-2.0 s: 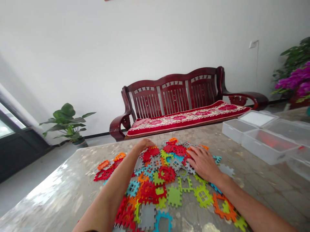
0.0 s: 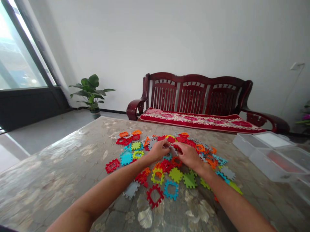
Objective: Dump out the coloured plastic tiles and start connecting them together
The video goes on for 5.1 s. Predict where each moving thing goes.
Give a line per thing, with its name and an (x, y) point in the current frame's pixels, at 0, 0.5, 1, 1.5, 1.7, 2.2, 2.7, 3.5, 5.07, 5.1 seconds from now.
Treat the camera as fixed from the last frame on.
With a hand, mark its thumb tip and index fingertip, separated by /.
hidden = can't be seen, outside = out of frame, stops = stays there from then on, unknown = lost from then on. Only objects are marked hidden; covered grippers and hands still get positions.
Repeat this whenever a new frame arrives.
pile of coloured plastic tiles: (167, 161) (168, 160) (169, 160) (169, 159) (170, 156) (172, 156) (174, 156) (174, 154) (177, 156) (177, 156)
left hand: (168, 151)/(170, 148) (160, 183)/(167, 162) (158, 183)/(161, 164) (161, 169)/(161, 162) (168, 158)/(169, 154) (173, 172)/(172, 162) (172, 179)/(175, 165) (167, 151)/(167, 140) (126, 173)/(134, 153) (127, 173)/(135, 154)
right hand: (177, 150)/(172, 145) (178, 164)/(175, 151) (173, 179)/(166, 162) (173, 170)/(168, 165) (177, 160)/(175, 157) (191, 173)/(183, 161) (194, 185)/(183, 173) (193, 152)/(189, 143) (147, 173)/(147, 154) (148, 172)/(147, 154)

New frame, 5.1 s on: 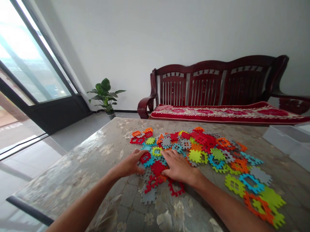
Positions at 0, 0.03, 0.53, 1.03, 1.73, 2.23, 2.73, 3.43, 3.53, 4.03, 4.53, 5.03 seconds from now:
pile of coloured plastic tiles: (194, 156) (194, 156) (194, 156) (197, 156) (197, 152) (204, 154) (204, 154) (204, 154) (204, 154) (201, 152) (205, 152) (200, 153)
red square frame tile: (176, 187) (176, 187) (176, 187) (176, 187) (176, 187) (180, 189) (172, 179) (175, 166) hidden hidden hidden hidden
left hand: (142, 173)/(148, 152) (142, 172)/(149, 153) (158, 161)/(157, 147) (162, 152)/(157, 144) (192, 140)/(188, 129) (141, 182)/(152, 165) (143, 184)/(148, 170) (155, 181)/(160, 169) (156, 179)/(161, 167) (166, 158)/(168, 151) (199, 154)/(198, 143) (247, 205)/(242, 177)
right hand: (163, 173)/(160, 153) (163, 171)/(160, 153) (163, 167)/(158, 155) (165, 163)/(160, 149) (192, 142)/(189, 137) (185, 195)/(173, 177) (180, 182)/(173, 177) (182, 170)/(174, 164) (186, 160)/(178, 154) (242, 172)/(231, 158) (265, 191)/(248, 160) (277, 210)/(246, 166)

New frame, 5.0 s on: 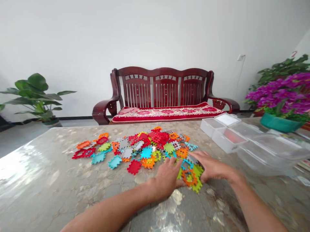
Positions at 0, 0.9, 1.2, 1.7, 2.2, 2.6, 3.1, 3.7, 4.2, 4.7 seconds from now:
pile of coloured plastic tiles: (150, 151) (150, 150) (149, 151) (149, 151) (148, 150) (142, 147) (146, 147) stops
lime green window tile: hidden hidden hidden (197, 181) (196, 178) (196, 178) (194, 176) (181, 141) hidden hidden
left hand: (185, 184)/(183, 163) (188, 197)/(185, 162) (191, 192)/(187, 167) (189, 186)/(183, 160) (188, 177)/(181, 160) (169, 146)/(165, 135) (159, 165)/(166, 158) (161, 171)/(166, 169) (151, 158)/(156, 153) (96, 145)/(87, 140)
right hand: (203, 180)/(188, 153) (190, 165)/(188, 148) (190, 166)/(186, 149) (184, 163)/(181, 154) (186, 167)/(180, 160) (170, 142)/(167, 136) (199, 180)/(189, 165) (187, 142)/(188, 131) (191, 134)/(189, 133) (194, 137)/(192, 138)

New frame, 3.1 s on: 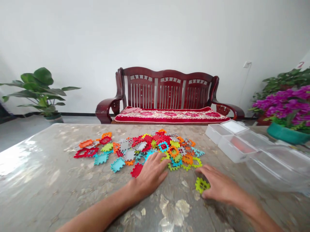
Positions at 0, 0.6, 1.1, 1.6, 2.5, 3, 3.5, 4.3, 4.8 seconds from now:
lime green window tile: (202, 186) (188, 147) hidden hidden hidden hidden hidden hidden hidden
left hand: (165, 171)/(172, 163) (166, 177)/(172, 175) (157, 163)/(163, 159) (98, 145)/(90, 138) (99, 145)/(99, 140) (129, 141)/(130, 131) (113, 144)/(117, 133) (114, 136)/(114, 132) (154, 143)/(154, 137)
right hand: (205, 190)/(195, 173) (193, 148)/(194, 137) (197, 140)/(194, 138) (199, 143)/(197, 143) (196, 147)/(194, 146) stops

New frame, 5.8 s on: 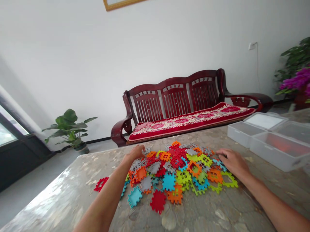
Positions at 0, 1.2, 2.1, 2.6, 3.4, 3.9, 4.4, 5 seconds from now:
left hand: (146, 153)/(145, 150) (183, 165)/(188, 153) (130, 155)/(130, 149) (105, 191)/(113, 174) (109, 189)/(114, 178) (112, 187)/(109, 184) (147, 161)/(146, 159) (154, 150)/(155, 148)
right hand: (221, 155)/(216, 153) (196, 156)/(192, 151) (224, 150)/(219, 148) (223, 153)/(219, 151) stops

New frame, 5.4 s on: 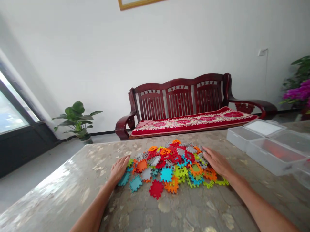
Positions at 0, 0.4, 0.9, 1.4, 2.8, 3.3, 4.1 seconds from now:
left hand: (128, 158)/(131, 157) (132, 154)/(137, 153) (144, 147)/(146, 144) (134, 159)/(134, 156) (140, 163)/(141, 159) (143, 164)/(144, 158) (145, 164)/(147, 159)
right hand: (205, 154)/(202, 149) (203, 156)/(201, 150) (201, 154)/(197, 149) (203, 150)/(200, 146) (218, 188)/(209, 160) (210, 175)/(204, 166) (206, 163)/(201, 155)

